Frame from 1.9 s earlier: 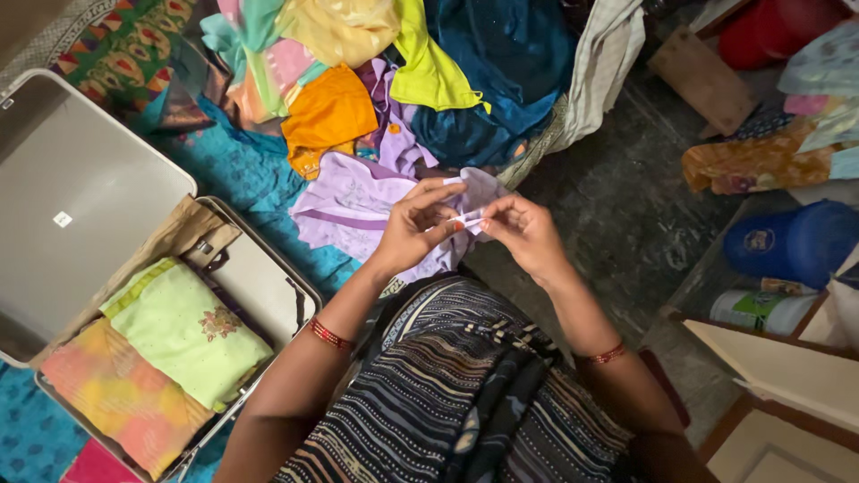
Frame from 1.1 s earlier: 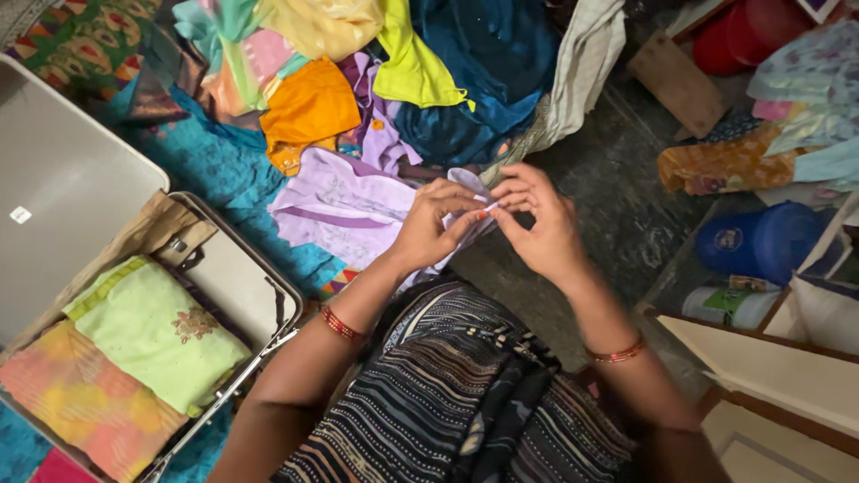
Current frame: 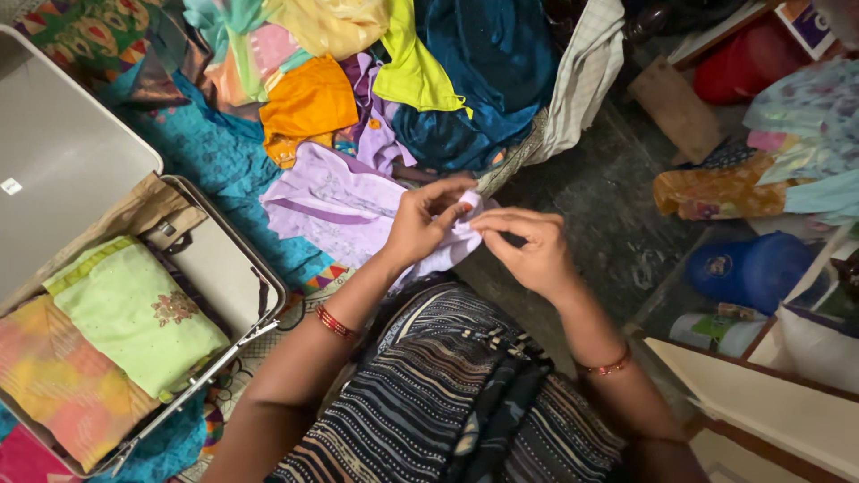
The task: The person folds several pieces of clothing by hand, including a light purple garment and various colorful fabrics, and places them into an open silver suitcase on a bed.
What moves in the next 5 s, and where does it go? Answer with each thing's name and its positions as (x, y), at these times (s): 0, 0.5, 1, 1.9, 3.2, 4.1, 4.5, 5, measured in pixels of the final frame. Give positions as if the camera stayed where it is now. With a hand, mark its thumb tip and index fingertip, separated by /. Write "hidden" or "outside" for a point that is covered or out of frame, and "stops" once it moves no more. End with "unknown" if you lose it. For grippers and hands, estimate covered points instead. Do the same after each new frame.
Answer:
light purple garment: (346, 209) (343, 214) (348, 199) (371, 209) (401, 213) (429, 220) (437, 220) (433, 213)
left hand: (465, 208)/(474, 188) (468, 217)/(477, 176) (417, 211)/(418, 208) (379, 257)/(382, 250) (381, 215)/(384, 207) (409, 221)/(414, 214) (418, 219)/(418, 215) (375, 200)/(374, 186)
right hand: (484, 228)/(479, 222) (482, 213)/(480, 192) (511, 233)/(515, 220) (533, 264)/(537, 257) (541, 294)/(544, 289) (538, 311)/(540, 306) (552, 315)/(552, 311) (664, 211)/(681, 206)

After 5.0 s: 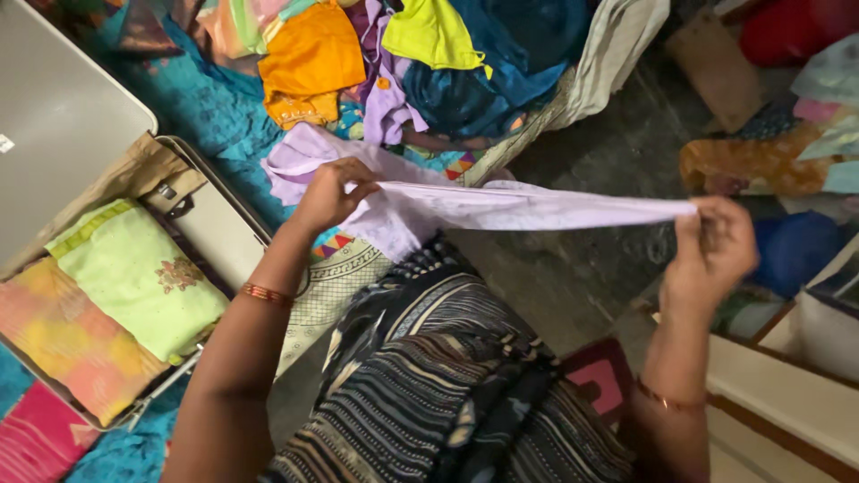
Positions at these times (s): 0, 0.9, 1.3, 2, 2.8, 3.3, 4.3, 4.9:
light purple garment: (436, 204) outside outside outside outside outside outside outside
left hand: (376, 187)/(374, 173) outside outside outside outside outside outside outside
right hand: (686, 211)/(705, 206) (801, 466)/(832, 452) outside outside outside outside outside outside

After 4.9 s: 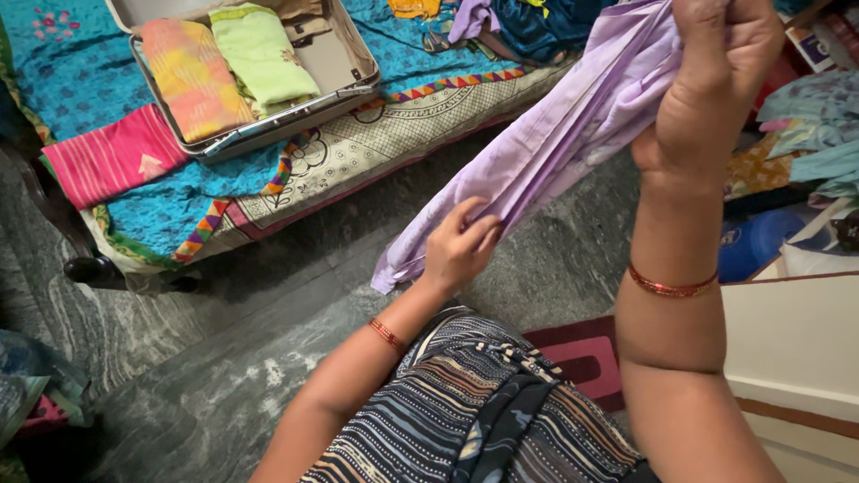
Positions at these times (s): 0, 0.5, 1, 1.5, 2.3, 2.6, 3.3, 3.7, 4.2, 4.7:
light purple garment: (537, 154) (529, 157) (533, 156) (535, 153) (525, 187) (531, 204) (545, 215) (561, 212) (565, 206) (581, 205)
left hand: (497, 229)/(495, 216) (492, 222)/(481, 209) (473, 216)/(478, 206) (479, 223)/(475, 216) (456, 240)/(454, 235) (452, 243)/(458, 232) (496, 256)/(494, 243) (481, 254)/(484, 246) (493, 242)/(487, 227) (488, 242)/(489, 235)
right hand: outside/(687, 51) outside/(680, 62) outside/(674, 48) outside/(681, 44) (674, 73)/(673, 125) (669, 104)/(676, 151) (681, 120)/(684, 165) (726, 109)/(725, 146) (723, 100)/(721, 152) (763, 84)/(756, 128)

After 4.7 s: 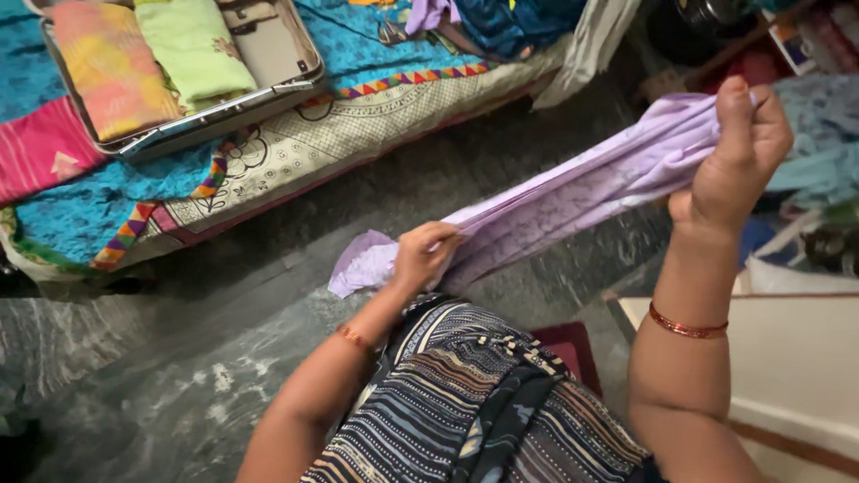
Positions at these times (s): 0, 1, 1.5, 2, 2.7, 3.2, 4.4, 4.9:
light purple garment: (550, 204) (490, 197) (438, 255) (379, 209) (379, 176) (382, 180) (377, 194) (377, 195)
left hand: (458, 238)/(459, 231) (348, 175)/(349, 174) (450, 203)/(458, 200) (369, 225)/(362, 217) (351, 227)/(351, 215) (349, 243)/(348, 235) (370, 251)/(354, 237) (364, 252)/(360, 244)
right hand: (737, 86)/(727, 132) (678, 114)/(679, 137) (479, 186)/(471, 197) (415, 136)/(439, 153) (430, 102)/(448, 132) (429, 104)/(454, 136) (428, 112)/(452, 143) (427, 118)/(450, 147)

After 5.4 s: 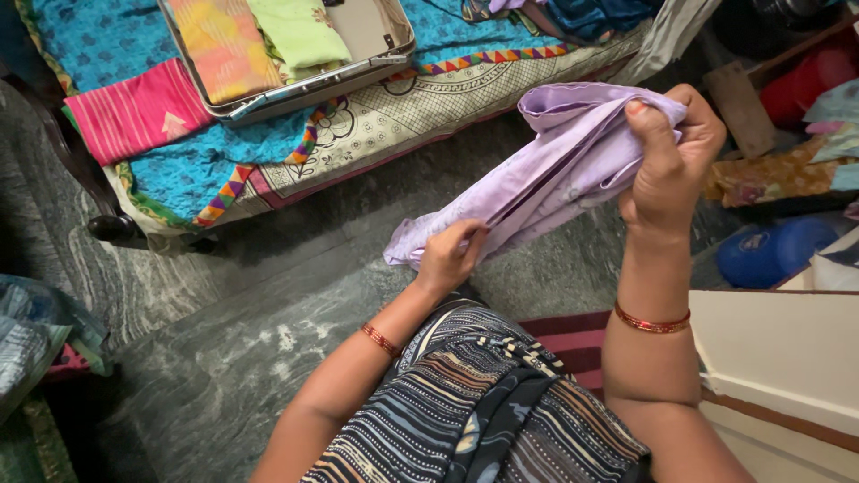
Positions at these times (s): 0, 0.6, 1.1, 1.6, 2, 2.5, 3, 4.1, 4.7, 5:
light purple garment: (537, 181) (545, 184) (494, 188) (482, 238) (455, 273) (502, 238) (541, 216) outside outside outside
left hand: (482, 235)/(482, 225) (481, 232)/(481, 223) (407, 124)/(405, 126) (440, 190)/(445, 196) (503, 231)/(507, 236) (423, 233)/(422, 224) (398, 202)/(399, 193) outside outside outside
right hand: (639, 107)/(654, 135) (652, 112)/(668, 140) (648, 129)/(660, 159) (590, 198)/(581, 203) (499, 248)/(498, 236) (607, 184)/(608, 196) (678, 163)/(673, 168) outside outside outside

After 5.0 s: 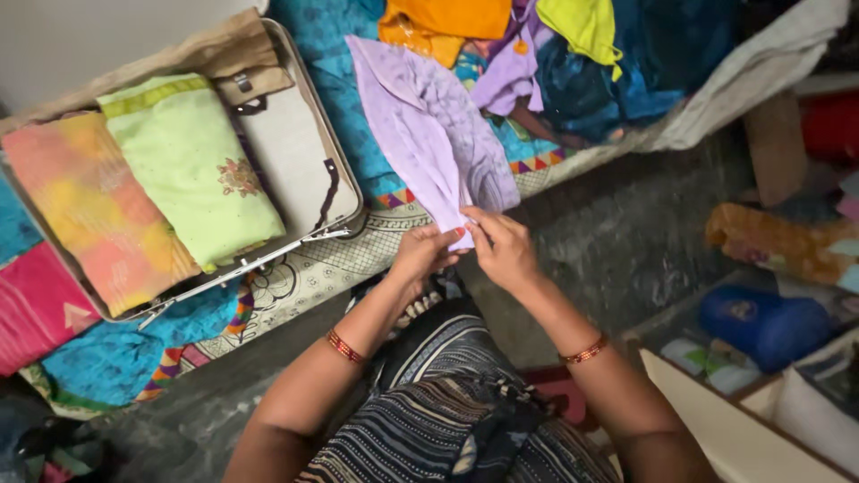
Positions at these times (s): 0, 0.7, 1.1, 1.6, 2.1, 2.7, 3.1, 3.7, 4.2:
light purple garment: (432, 137) (436, 145) (452, 143) (465, 159) (483, 153) (595, 324) (648, 400) (667, 445) outside
left hand: (457, 234)/(461, 233) (448, 244)/(459, 226) (431, 197)/(437, 170) (419, 190)/(448, 162) (447, 181)/(455, 169) (484, 247)/(482, 233) (598, 364)/(591, 355) (607, 408)/(598, 369) (474, 447)/(483, 456)
right hand: (472, 225)/(464, 209) (472, 244)/(461, 229) (494, 252)/(489, 243) (495, 297)/(482, 278) (569, 289)/(561, 282) (848, 346)/outside outside (779, 480)/(772, 463) outside

